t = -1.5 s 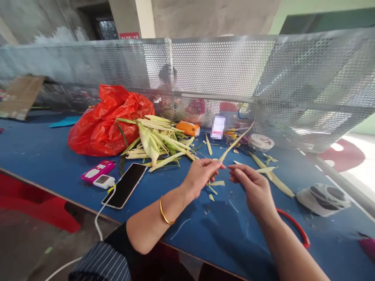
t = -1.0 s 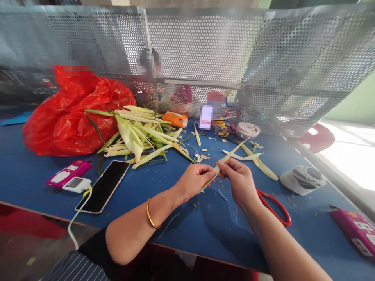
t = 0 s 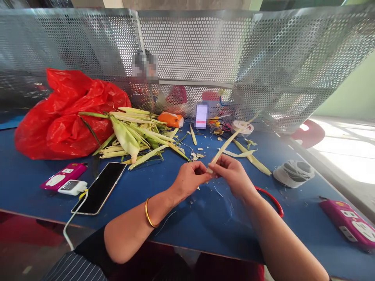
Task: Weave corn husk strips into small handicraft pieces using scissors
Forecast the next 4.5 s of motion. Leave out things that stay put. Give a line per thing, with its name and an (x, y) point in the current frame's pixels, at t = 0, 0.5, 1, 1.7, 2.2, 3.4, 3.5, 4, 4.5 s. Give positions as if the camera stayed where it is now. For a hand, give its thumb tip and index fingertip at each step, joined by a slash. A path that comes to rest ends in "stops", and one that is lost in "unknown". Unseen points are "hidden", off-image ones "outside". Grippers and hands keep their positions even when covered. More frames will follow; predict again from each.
pale corn husk strip: (225, 146) (221, 148) (207, 158) (212, 172) (190, 153) (193, 142) (195, 143) (192, 145) (192, 147)
scissors with red and yellow handles: (262, 194) (262, 194) (262, 194) (262, 194) (262, 194) (223, 173) (223, 171) (225, 170) (227, 169)
left hand: (216, 176)/(206, 177) (214, 169)/(207, 168) (207, 164)/(206, 168) (219, 187)/(214, 188) (198, 157)/(196, 164) (200, 140)/(200, 144) (201, 141)/(202, 144) (205, 141)/(206, 144) (199, 158)/(192, 163)
right hand: (208, 164)/(214, 167) (211, 165)/(211, 167) (205, 165)/(209, 168) (209, 163)/(211, 168) (249, 184)/(251, 184) (211, 170)/(213, 163) (210, 167)/(212, 162) (215, 165)/(217, 162) (217, 173)/(217, 159)

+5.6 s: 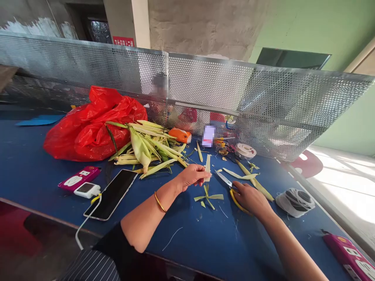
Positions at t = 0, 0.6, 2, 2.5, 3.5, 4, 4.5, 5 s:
pale corn husk strip: (208, 168) (209, 167) (214, 166) (215, 170) (217, 167) (214, 168) (216, 166) (219, 168)
scissors with red and yellow handles: (234, 189) (250, 196) stops
left hand: (213, 175)/(204, 178) (219, 173)/(209, 181) (217, 174)/(213, 179) (217, 178)/(215, 181) (218, 176)/(218, 183) (216, 175)/(214, 179) (217, 176)/(216, 180) (220, 178)/(218, 181)
right hand: (237, 192)/(233, 186) (215, 182)/(212, 181) (220, 179)/(219, 180) (221, 180)/(215, 181) (221, 177)/(221, 183) (221, 179)/(217, 179) (221, 177)/(220, 181) (220, 178)/(220, 181)

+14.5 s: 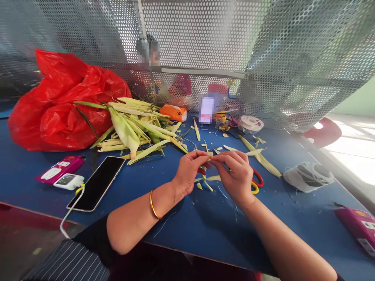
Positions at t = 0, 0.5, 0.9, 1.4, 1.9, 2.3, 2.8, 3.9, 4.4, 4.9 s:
pale corn husk strip: (210, 158) (212, 157) (213, 156) (213, 156) (212, 156) (211, 157) (214, 157) (207, 155) (201, 146) (202, 146)
scissors with red and yellow handles: (254, 180) (254, 180) (254, 180) (254, 180) (254, 180) (254, 180) (254, 180) (237, 169) (233, 160) (230, 171)
left hand: (211, 157)/(208, 158) (213, 158)/(212, 157) (213, 157)/(212, 158) (212, 157)/(211, 158) (214, 159)/(211, 158) (213, 157)/(210, 157) (215, 157)/(211, 157) (208, 155)/(208, 157) (202, 147)/(202, 148) (204, 149)/(204, 150)
right hand: (215, 159)/(211, 162) (214, 159)/(215, 158) (214, 158)/(216, 161) (213, 159)/(214, 160) (215, 157)/(215, 160) (214, 159)/(213, 160) (216, 156)/(214, 157) (244, 174)/(241, 172) (237, 168)/(228, 151) (222, 176)/(220, 160)

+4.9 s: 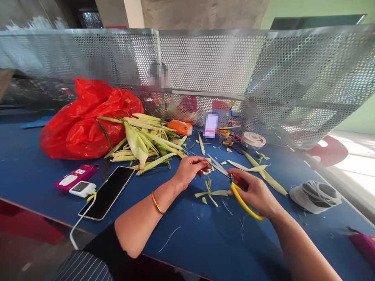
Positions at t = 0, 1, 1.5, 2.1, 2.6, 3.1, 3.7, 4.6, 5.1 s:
pale corn husk strip: (209, 160) (210, 160) (218, 171) (222, 180) (229, 177) (222, 187) hidden hidden hidden
scissors with red and yellow handles: (236, 186) (239, 179) (239, 183) (246, 183) stops
cross-shaped woven corn husk piece: (209, 194) (209, 194) (209, 194) (209, 194) (209, 194) (216, 184) (220, 183) (224, 184) (225, 185)
left hand: (210, 163)/(210, 164) (211, 163)/(211, 164) (219, 173)/(218, 173) (223, 182)/(222, 182) (222, 175)/(217, 166) (212, 175)/(209, 182) (223, 182)/(222, 182) (223, 187)/(227, 184) (227, 186)/(227, 185)
right hand: (228, 190)/(226, 174) (232, 181)/(234, 172) (233, 176)/(229, 170) (223, 182)/(223, 183) (232, 176)/(232, 180) (222, 189)/(223, 194) (227, 187)/(230, 192) (225, 183)/(226, 185) (224, 182)/(226, 183)

